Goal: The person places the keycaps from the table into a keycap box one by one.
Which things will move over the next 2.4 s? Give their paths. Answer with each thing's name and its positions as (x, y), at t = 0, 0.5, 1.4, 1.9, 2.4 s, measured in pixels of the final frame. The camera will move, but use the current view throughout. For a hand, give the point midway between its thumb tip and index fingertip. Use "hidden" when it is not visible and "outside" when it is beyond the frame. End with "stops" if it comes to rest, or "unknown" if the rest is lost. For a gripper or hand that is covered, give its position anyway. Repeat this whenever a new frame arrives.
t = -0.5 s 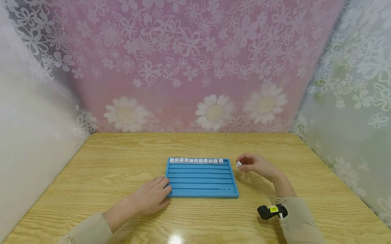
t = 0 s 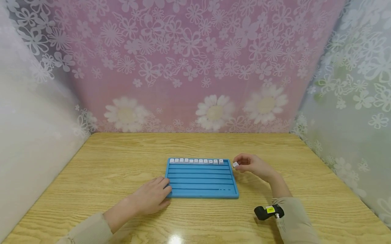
white keycap: (235, 165) (232, 164) (228, 160) (225, 161) hidden
right hand: (238, 164) (235, 163) (232, 160) (229, 160) unknown

